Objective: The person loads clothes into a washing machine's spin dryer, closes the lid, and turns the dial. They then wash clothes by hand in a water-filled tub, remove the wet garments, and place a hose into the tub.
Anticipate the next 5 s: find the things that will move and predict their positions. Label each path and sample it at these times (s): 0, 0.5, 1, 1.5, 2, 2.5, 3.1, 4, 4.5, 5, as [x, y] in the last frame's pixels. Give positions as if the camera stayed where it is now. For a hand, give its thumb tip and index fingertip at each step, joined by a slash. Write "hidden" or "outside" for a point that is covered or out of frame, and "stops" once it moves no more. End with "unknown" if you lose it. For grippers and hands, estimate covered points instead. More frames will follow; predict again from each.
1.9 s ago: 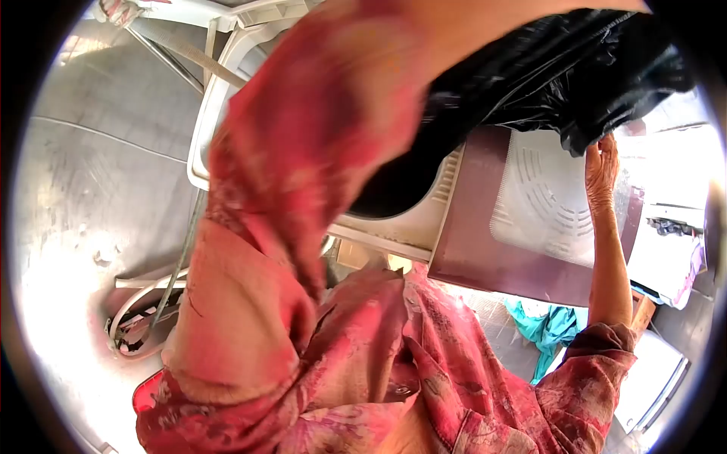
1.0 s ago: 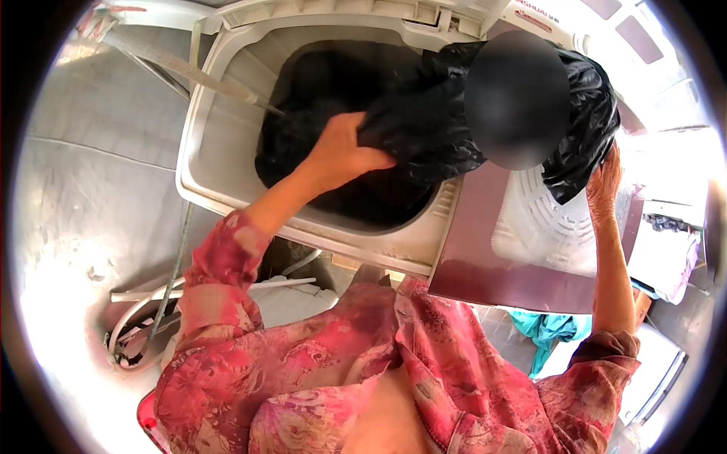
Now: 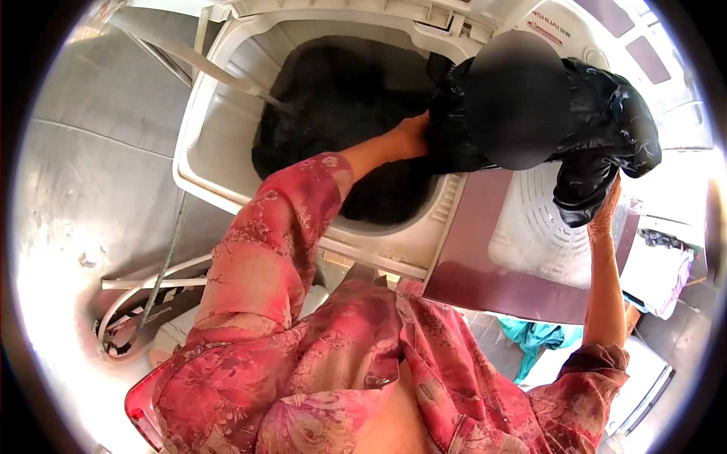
wet black garment: [557, 119] [584, 103] [579, 108] [598, 113] [597, 150] [303, 284] [224, 407] [251, 390] [239, 394] [258, 351]
white slotted inner spinner lid: hidden hidden hidden hidden [191, 399] [191, 399] [191, 399] [220, 400] [204, 437] [217, 382]
left hand: [437, 149]/[444, 114] [585, 29]/[595, 3] [439, 88]/[441, 51] [502, 59]/[499, 37] [575, 184]/[564, 157] [311, 389]/[284, 392] [248, 421]/[237, 419] [234, 418]/[223, 417] [215, 418]/[205, 416] [232, 426]/[219, 425]
right hand: [586, 171]/[604, 154] [583, 169]/[605, 150] [586, 176]/[603, 157] [602, 169]/[607, 155] [595, 216]/[587, 174] [412, 241]/[395, 202] [239, 398]/[233, 395] [228, 385]/[218, 383] [223, 384]/[216, 387] [247, 344]/[237, 339]

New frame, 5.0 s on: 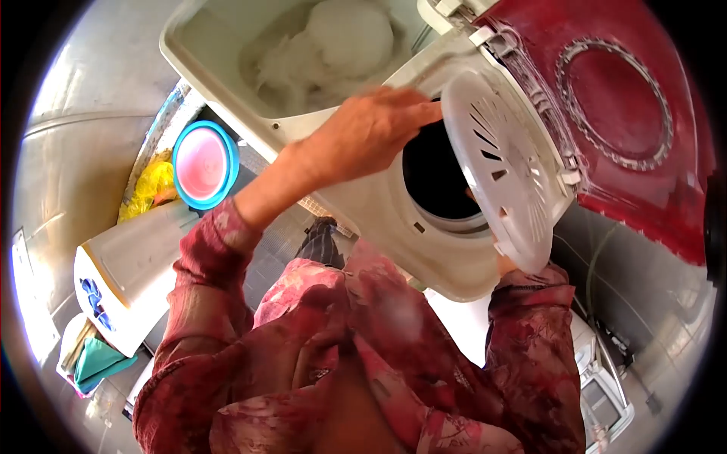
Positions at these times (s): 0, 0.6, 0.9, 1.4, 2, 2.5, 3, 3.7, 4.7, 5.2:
wet black garment: [434, 173] [447, 153] [443, 165] [450, 174] [457, 144] [448, 158] [449, 151] [444, 175] [458, 165] [462, 157]
white slotted inner spinner lid: [498, 170] [532, 151] [549, 148] [551, 143] [522, 148] [522, 145] [504, 133] [529, 155] [521, 145] [526, 135]
left hand: [413, 135]/[450, 109] [377, 168]/[389, 144] [379, 167]/[387, 141] [379, 166]/[385, 141] [382, 165]/[382, 147] [383, 163]/[381, 148] [384, 161]/[382, 142] [384, 164]/[383, 145] [382, 171]/[383, 147] [381, 164]/[382, 145]
right hand: [458, 178]/[469, 160] [464, 171]/[467, 157] [446, 152]/[442, 124] [420, 126]/[409, 101] [420, 181]/[422, 155] [420, 204]/[412, 188] [395, 209]/[387, 192] [439, 146]/[440, 131] [422, 159]/[426, 106] [405, 150]/[407, 109]

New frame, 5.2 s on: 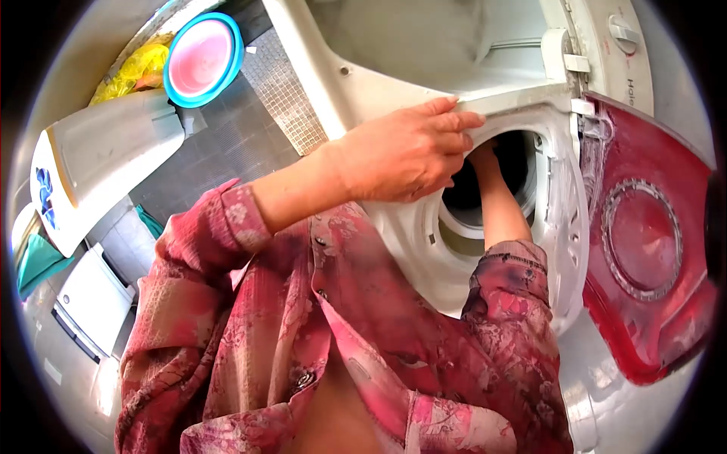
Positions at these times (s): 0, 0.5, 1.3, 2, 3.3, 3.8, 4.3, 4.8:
wet black garment: [483, 176] [475, 171] [477, 166] [482, 168] [470, 182] [469, 185] [473, 168] [473, 168]
white slotted inner spinner lid: [571, 221] [577, 223] [573, 215] [554, 209] [568, 214] [571, 217] [565, 219] [567, 210]
right hand: [433, 141]/[454, 103] [477, 207]/[485, 191] [450, 209]/[463, 189] [416, 168]/[422, 154] [453, 169]/[490, 126] [456, 165]/[479, 121] [466, 205]/[475, 192] [465, 199]/[473, 192]

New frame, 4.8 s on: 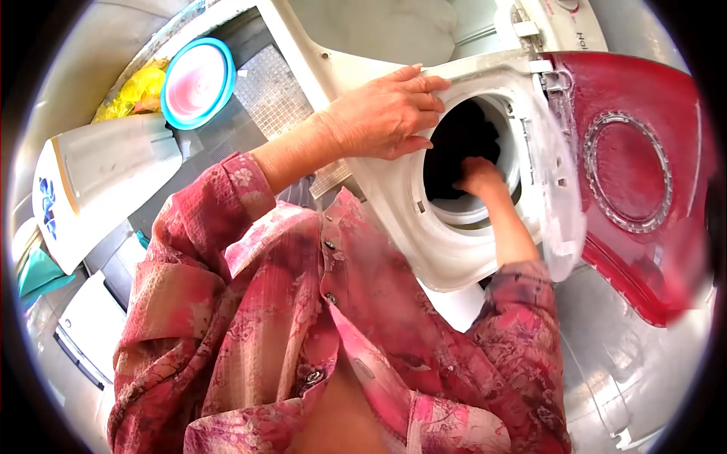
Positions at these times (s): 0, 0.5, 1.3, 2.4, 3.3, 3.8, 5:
white slotted inner spinner lid: [557, 182] [504, 175] [534, 331] hidden hidden hidden hidden
translucent red spinner lid: [627, 176] [627, 176] [639, 218] [544, 263] stops
white spin timer dial: hidden hidden hidden [625, 303] [620, 254] [620, 246] [610, 323]
left hand: [420, 140]/[430, 122] [424, 141]/[432, 129] [413, 86]/[433, 67] [602, 209]/[608, 193] [623, 183]/[612, 161] [604, 178]/[611, 165] [561, 294]/[567, 294]
right hand: [455, 182]/[462, 175] [436, 189]/[435, 174] [669, 317]/[653, 324] [501, 267]/[522, 268] [503, 270]/[523, 270] [502, 270]/[522, 270] [521, 347]/[528, 325]

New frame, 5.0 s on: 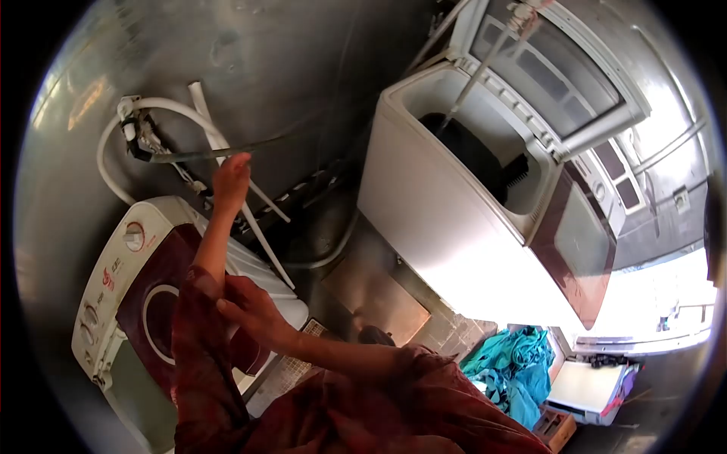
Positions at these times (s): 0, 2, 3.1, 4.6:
left hand: [244, 167]/[244, 156] [492, 182]/[481, 185] [482, 187]/[473, 186] [478, 150]/[471, 142]
right hand: [222, 302]/[219, 286] [559, 143]/[559, 135] [577, 200]/[577, 191] [583, 245]/[583, 240]

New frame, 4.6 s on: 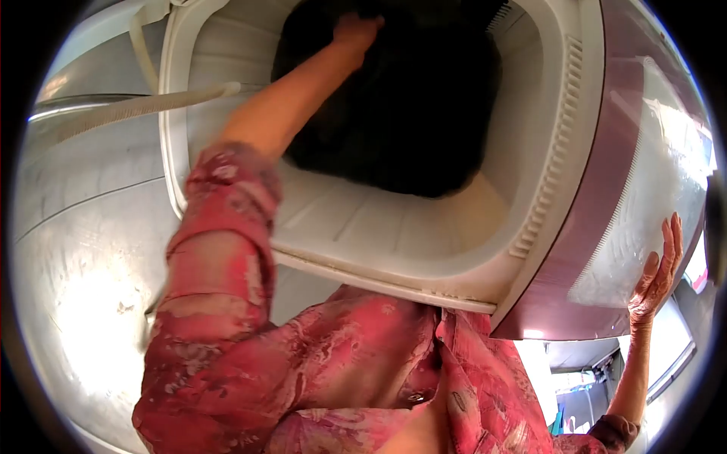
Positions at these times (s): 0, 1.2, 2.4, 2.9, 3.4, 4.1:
wet dark green garment: hidden [334, 232] hidden [599, 126] [606, 101] hidden
left hand: [384, 22]/[366, 13] [318, 256]/[310, 228] unknown

